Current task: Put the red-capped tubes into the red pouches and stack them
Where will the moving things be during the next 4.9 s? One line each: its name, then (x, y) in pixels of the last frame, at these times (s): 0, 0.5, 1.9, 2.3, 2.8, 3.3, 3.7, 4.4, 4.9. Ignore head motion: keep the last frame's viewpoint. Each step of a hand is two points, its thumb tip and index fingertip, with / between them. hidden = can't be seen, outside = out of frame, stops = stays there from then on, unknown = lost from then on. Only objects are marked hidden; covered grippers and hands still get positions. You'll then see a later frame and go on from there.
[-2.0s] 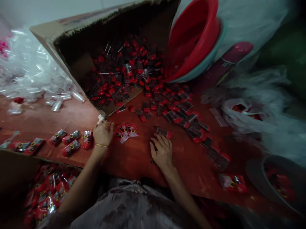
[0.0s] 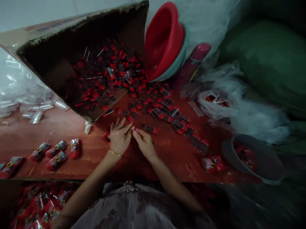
red printed pouch: (130, 129) (130, 132) (131, 132) (131, 132) (135, 134) (137, 134) (135, 134) (129, 131) (65, 129)
red-capped tube: (150, 129) (150, 129) (150, 135) (147, 132) (145, 148) (145, 144) (142, 143) hidden hidden
left hand: (131, 128)/(132, 121) (134, 135)/(134, 134) (129, 129)/(126, 133) (130, 128)/(128, 131) (134, 131)/(133, 134) (139, 137)/(135, 134) (141, 138)/(137, 134) (134, 137)/(132, 137) (81, 127)/(90, 126)
right hand: (134, 132)/(130, 133) (137, 133)/(135, 141) (148, 138)/(155, 136) (150, 137)/(152, 133) (147, 146)/(147, 155) (147, 142)/(145, 148) (144, 139)/(142, 145) (133, 137)/(138, 143) (168, 130)/(166, 123)

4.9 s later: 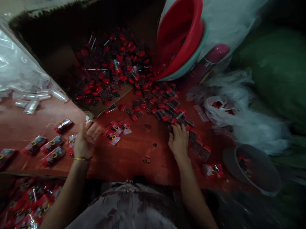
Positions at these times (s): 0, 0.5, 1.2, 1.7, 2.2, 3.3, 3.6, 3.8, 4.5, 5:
red printed pouch: (126, 128) (128, 128) (136, 132) (137, 132) (141, 133) (139, 135) (141, 136) stops
red-capped tube: (171, 128) (162, 131) (169, 130) (169, 130) (165, 131) (153, 152) (152, 153) (151, 151) (153, 145) (144, 141)
left hand: (82, 123)/(92, 122) (127, 130)/(129, 126) (141, 134)/(139, 136) (140, 131)/(134, 133) (143, 131)/(137, 135) (140, 132)/(137, 136) (142, 133)/(140, 137) (142, 135)/(141, 135) (146, 138)/(143, 142) (149, 142)/(147, 141)
right hand: (172, 133)/(171, 125) (162, 135)/(160, 130) (142, 136)/(141, 143) (154, 130)/(156, 124) (167, 140)/(174, 134) (157, 154)/(156, 150) (156, 153)/(153, 151) (156, 150)/(153, 149) (156, 148)/(155, 144) (152, 145)/(155, 135)

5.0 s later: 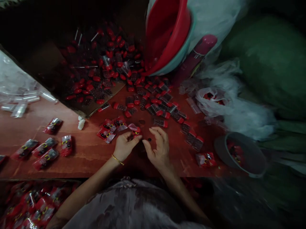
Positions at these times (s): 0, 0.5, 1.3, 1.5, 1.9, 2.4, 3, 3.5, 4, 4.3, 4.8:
red printed pouch: (134, 131) (142, 131) (139, 125) (139, 125) (141, 124) (137, 126) (69, 125) (61, 129) stops
red-capped tube: (136, 136) (144, 148) (144, 139) (143, 138) (144, 137) (143, 137) hidden hidden hidden hidden hidden
red printed pouch: (120, 123) (120, 123) (120, 123) (120, 123) (120, 123) (120, 123) (120, 123) (121, 125) (122, 126) (130, 128) (133, 134)
red-capped tube: (161, 123) (161, 123) (161, 123) (161, 123) (161, 123) (161, 123) (159, 122) (147, 128) (147, 129) (151, 130) (151, 130)
left hand: (142, 137)/(141, 136) (145, 140)/(145, 140) (137, 131)/(137, 133) (133, 130)/(135, 134) (138, 131)/(138, 132) (141, 133)/(141, 138) (67, 124)/(79, 122) (124, 127)/(125, 123) (123, 126)/(125, 124) (128, 128)/(131, 124) (137, 134)/(135, 133)
right hand: (144, 140)/(146, 130) (157, 133)/(157, 125) (146, 143)/(143, 149) (147, 142)/(142, 150) (147, 142)/(143, 150) (144, 140)/(140, 145) (155, 125)/(160, 119) (147, 131)/(149, 125) (147, 132)/(150, 125) (135, 133)/(132, 130) (140, 132)/(138, 141)

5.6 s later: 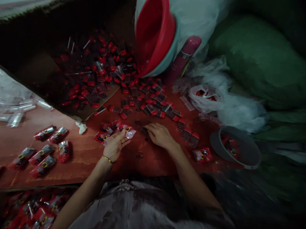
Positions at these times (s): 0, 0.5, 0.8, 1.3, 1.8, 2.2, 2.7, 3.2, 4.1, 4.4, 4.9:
red printed pouch: (127, 132) (124, 132) (125, 132) (125, 132) (129, 136) (128, 133) (118, 127) (134, 151) (128, 136) (129, 137) (131, 135)
red-capped tube: (145, 132) (146, 144) (145, 145) (146, 145) (142, 145) (140, 141) (141, 140) (148, 132) (157, 137) (156, 140) (148, 145)
left hand: (126, 130)/(122, 134) (123, 130)/(120, 135) (124, 130)/(123, 133) (126, 132)/(122, 137) (130, 136)/(129, 137) (134, 139)/(130, 137) (122, 129)/(123, 129) (133, 150)/(128, 154) (125, 134)/(125, 137) (126, 134)/(126, 137) (129, 135)/(129, 136)
right hand: (150, 131)/(144, 127) (152, 142)/(141, 139) (147, 148)/(146, 141) (148, 150)/(146, 140) (143, 151)/(141, 141) (141, 145)/(140, 137) (143, 144)/(143, 137) (137, 146)/(135, 146) (162, 139)/(151, 133) (164, 141)/(161, 139) (151, 150)/(149, 158)

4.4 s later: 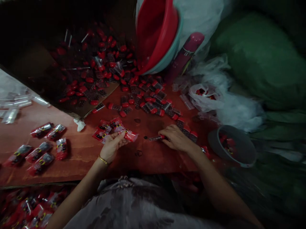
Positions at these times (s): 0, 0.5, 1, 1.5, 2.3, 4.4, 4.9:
red printed pouch: (128, 135) (131, 133) (130, 134) (131, 134) (130, 132) hidden (51, 151)
red-capped tube: (155, 138) (148, 143) (142, 146) (139, 146) (134, 138) hidden hidden
left hand: (126, 132)/(125, 135) (129, 133)/(128, 134) (127, 133)/(127, 135) (131, 136)/(129, 135) (136, 134)/(136, 138) unknown
right hand: (163, 139)/(160, 137) (150, 148)/(148, 156) (144, 150)/(144, 158) (141, 150)/(140, 156) (135, 144)/(135, 145) (118, 137)/(117, 136) (135, 127)/(129, 120)

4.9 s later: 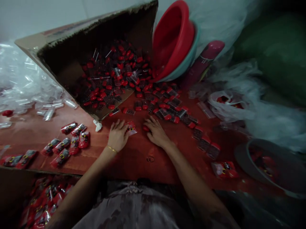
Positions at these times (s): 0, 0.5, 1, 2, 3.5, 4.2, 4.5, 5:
red printed pouch: (131, 129) (133, 130) (133, 130) (140, 132) (135, 136) (139, 140) (141, 143) (140, 136)
red-capped tube: (146, 128) (153, 134) (153, 134) (157, 129) (158, 145) (152, 154) (152, 153) (151, 149)
left hand: (129, 131)/(128, 126) (134, 132)/(134, 127) (134, 129)/(134, 125) (141, 136)/(142, 132) (136, 136)/(133, 138) (140, 140)/(139, 142) (139, 141)/(141, 142) (147, 145)/(143, 141)
right hand: (148, 132)/(142, 125) (151, 139)/(150, 130) (152, 139)/(151, 130) (147, 137)/(144, 138) (154, 148)/(155, 139) (149, 159)/(149, 147) (150, 157)/(150, 146) (149, 150)/(149, 142)

